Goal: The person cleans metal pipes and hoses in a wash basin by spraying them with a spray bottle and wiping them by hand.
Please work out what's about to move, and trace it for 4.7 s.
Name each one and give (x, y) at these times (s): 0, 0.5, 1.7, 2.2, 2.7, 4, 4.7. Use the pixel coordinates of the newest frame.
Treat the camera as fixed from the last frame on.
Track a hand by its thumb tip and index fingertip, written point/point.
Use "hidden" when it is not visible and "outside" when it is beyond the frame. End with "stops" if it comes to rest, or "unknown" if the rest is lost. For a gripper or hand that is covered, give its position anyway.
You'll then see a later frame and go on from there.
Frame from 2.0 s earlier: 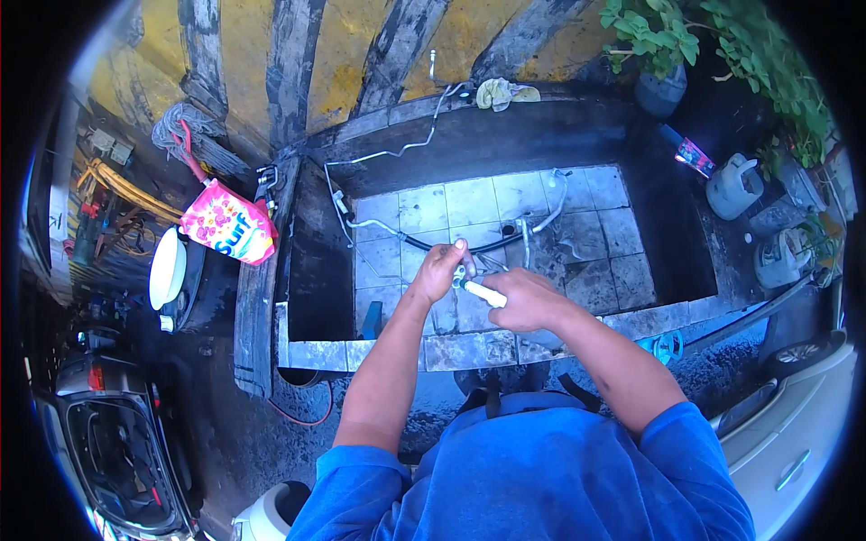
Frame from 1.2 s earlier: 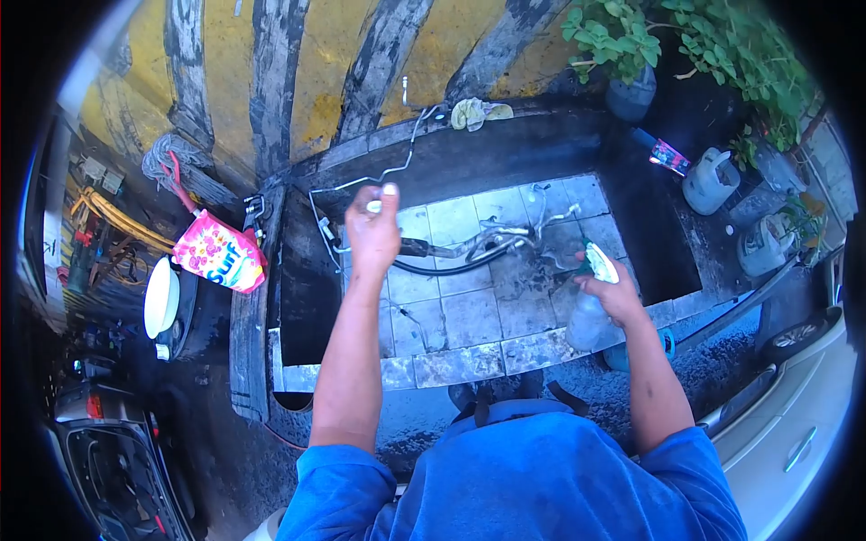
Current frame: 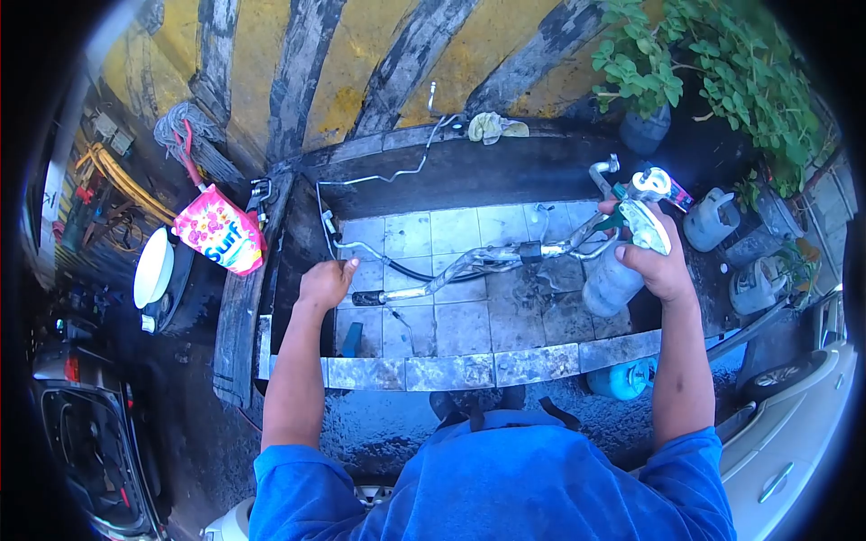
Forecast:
translucent spray bottle with white and green trigger head: (621, 266) (546, 267) (565, 306) (565, 302) (547, 311) (548, 319) (529, 323)
thick branched metal pipe assembly with block fitting: (480, 256) (474, 268) (471, 245) (472, 244) (475, 261) (479, 309) (467, 318)
left hand: (355, 260)/(343, 272) (521, 212)/(514, 191) (492, 229)/(509, 244) (496, 232)/(513, 247) (524, 221)/(526, 236) (550, 269)/(557, 273) (471, 236)/(496, 258)
right hand: (623, 256)/(608, 205) (535, 267)/(521, 228) (548, 295)/(544, 284) (548, 286)/(544, 281) (539, 296)/(533, 270) (549, 303)/(553, 278) (527, 306)/(526, 269)

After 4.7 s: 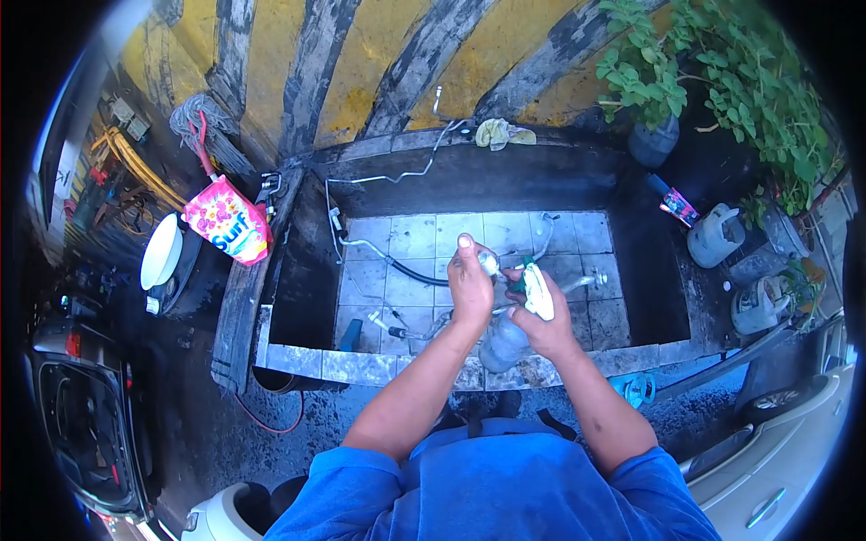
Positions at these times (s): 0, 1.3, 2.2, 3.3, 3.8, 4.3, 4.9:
translucent spray bottle with white and green trigger head: (514, 327) (558, 294) (547, 308) (532, 297) (556, 312) (549, 324) (555, 321)
thick branched metal pipe assembly with block fitting: (453, 318) (522, 260) (500, 275) (501, 259) (511, 263) (510, 270) (521, 266)
left hand: (462, 238)/(487, 261) (466, 217)/(477, 227) (480, 253)/(477, 243) (501, 170)/(512, 178) (526, 205)/(529, 191) (516, 232)/(520, 216) (521, 216)/(532, 207)
right hand: (513, 311)/(515, 273) (556, 285)/(554, 253) (537, 300)/(532, 268) (515, 284)/(517, 239) (543, 296)/(544, 262) (535, 310)/(533, 277) (540, 308)/(540, 274)

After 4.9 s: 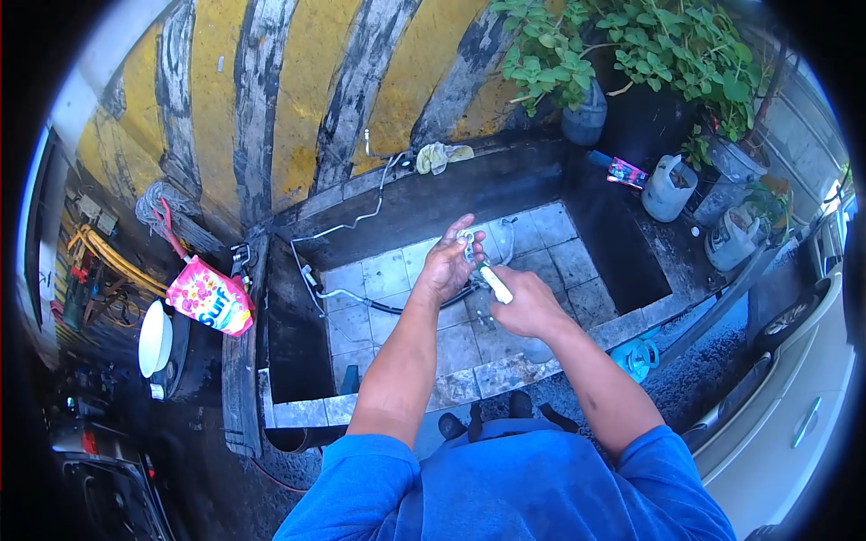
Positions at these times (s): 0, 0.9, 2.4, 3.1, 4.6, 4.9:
translucent spray bottle with white and green trigger head: (518, 314) (502, 316) (506, 309) (498, 307) stops
thick branched metal pipe assembly with block fitting: (476, 273) (453, 267) (444, 281) (449, 289) (443, 296) (444, 272)
left hand: (463, 228)/(473, 217) (430, 248)/(445, 261) (424, 261)/(427, 264) (406, 257)/(425, 267) (402, 249)/(421, 264) (403, 243)/(425, 255)
right hand: (500, 306)/(494, 275) (483, 310)/(472, 287) (485, 304)/(466, 284) (471, 300)/(451, 279) (470, 306)/(445, 282) (474, 302)/(455, 280)

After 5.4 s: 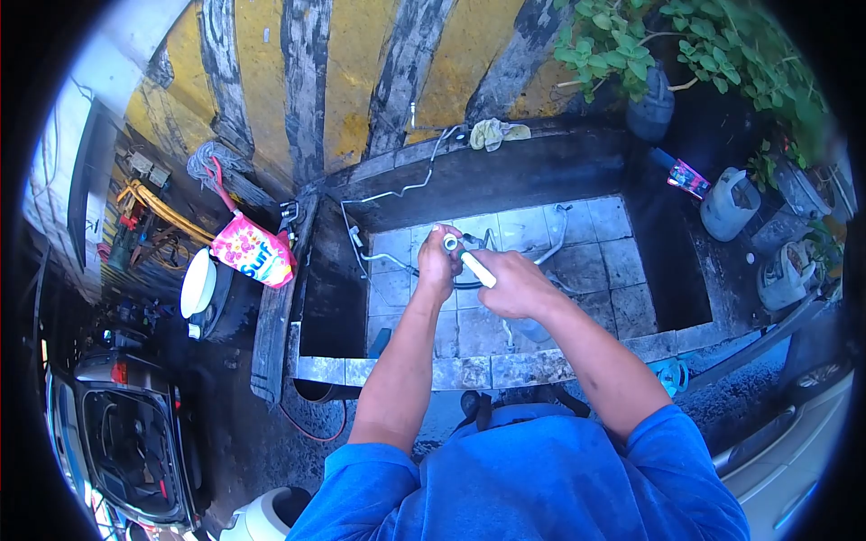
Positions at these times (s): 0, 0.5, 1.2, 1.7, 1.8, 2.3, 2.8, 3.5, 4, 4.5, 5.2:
translucent spray bottle with white and green trigger head: (511, 300) (513, 299) (544, 323) (559, 336) (561, 340) (561, 348) (566, 336) (553, 307) (552, 301) (583, 351) (581, 306)
thick branched metal pipe assembly with block fitting: (474, 249) (480, 251) (483, 271) (476, 267) (474, 266) (466, 258) (460, 265) (461, 267) (475, 266) (517, 232) (531, 201)
left hand: (437, 223)/(457, 235) (444, 222)/(464, 236) (449, 210)/(458, 226) (423, 193)/(438, 209) (419, 191)/(433, 208) (429, 183)/(421, 189) (426, 193)/(418, 196) (433, 200)/(424, 202) (455, 223)/(450, 201) (479, 206)/(462, 163) (485, 151)/(453, 142)
right hand: (490, 291)/(478, 268) (493, 287)/(479, 262) (523, 315)/(514, 292) (540, 329)/(529, 300) (541, 332)/(531, 302) (543, 340)/(531, 312) (549, 329)/(540, 307) (532, 290)/(528, 270) (534, 280)/(531, 263) (564, 328)/(560, 297) (568, 286)/(565, 251)

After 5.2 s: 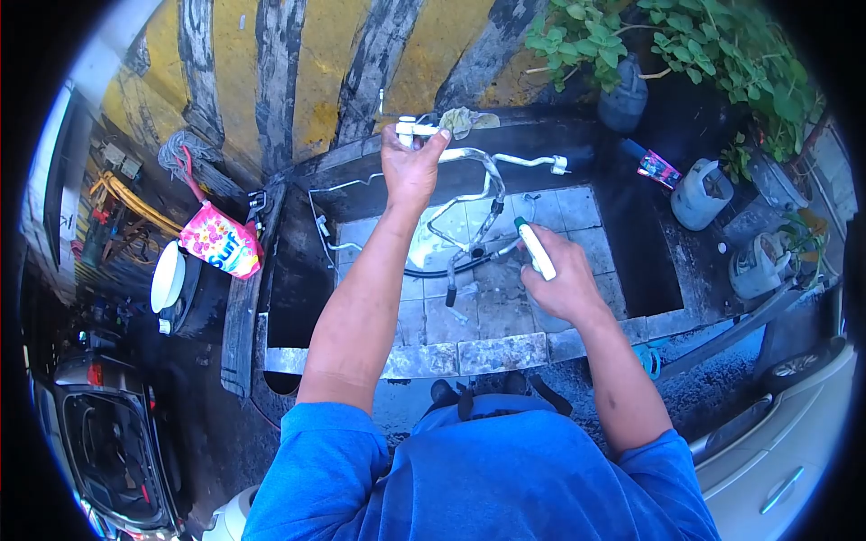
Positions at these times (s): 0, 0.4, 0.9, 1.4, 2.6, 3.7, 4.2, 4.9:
translucent spray bottle with white and green trigger head: (547, 288) (552, 295) (545, 305) (534, 320) (530, 301) (592, 303) (566, 297) (563, 315)
thick branched metal pipe assembly with block fitting: (495, 183) (481, 175) (479, 169) (485, 156) (487, 159) (467, 176) (471, 223) (476, 259)
left hand: (449, 133)/(418, 124) (448, 128)/(413, 118) (436, 113)/(401, 107) (424, 90)/(389, 87) (419, 90)/(386, 89) (358, 90)/(364, 100) (478, 157)/(479, 169) (525, 228)/(523, 241)
right hand: (533, 268)/(530, 233) (536, 269)/(534, 243) (527, 288)/(522, 267) (514, 301)/(512, 277) (508, 281)/(502, 252) (580, 283)/(574, 257) (553, 281)/(545, 252) (555, 304)/(551, 276)

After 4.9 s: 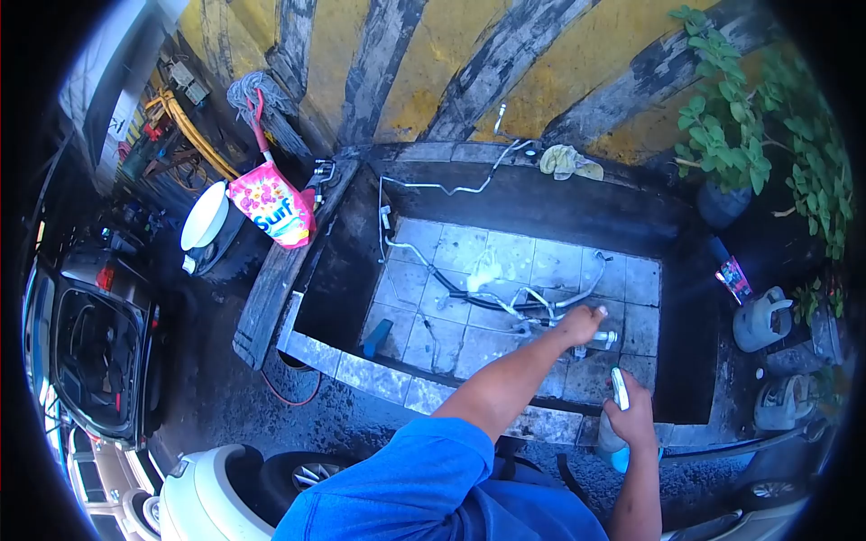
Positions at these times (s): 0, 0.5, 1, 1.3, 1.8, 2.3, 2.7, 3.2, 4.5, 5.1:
translucent spray bottle with white and green trigger head: (613, 417) (576, 408) (575, 404) (586, 417) (596, 436) (604, 442) (592, 446) (555, 426) (566, 398) (567, 402)
long thin bent metal pipe: (448, 191) (432, 179) (463, 199) (409, 205) (385, 119) (481, 236) (474, 274) (493, 273) stops
left hand: (604, 308)/(594, 316) (509, 108)/(504, 109) (403, 118)/(427, 154) (307, 139)/(345, 168) (441, 197)/(442, 232) (574, 358)/(547, 350) (529, 360)/(527, 357) (504, 379)/(521, 372) (531, 360)/(517, 363) (531, 362)/(516, 367)
right hand: (610, 403)/(616, 374) (577, 394)/(587, 373) (571, 393)/(582, 360) (581, 404)/(588, 364) (590, 423)/(597, 385) (601, 431)/(608, 398) (584, 439)/(581, 397) (538, 422)/(521, 401) (550, 400)/(542, 389) (548, 405)/(538, 393)

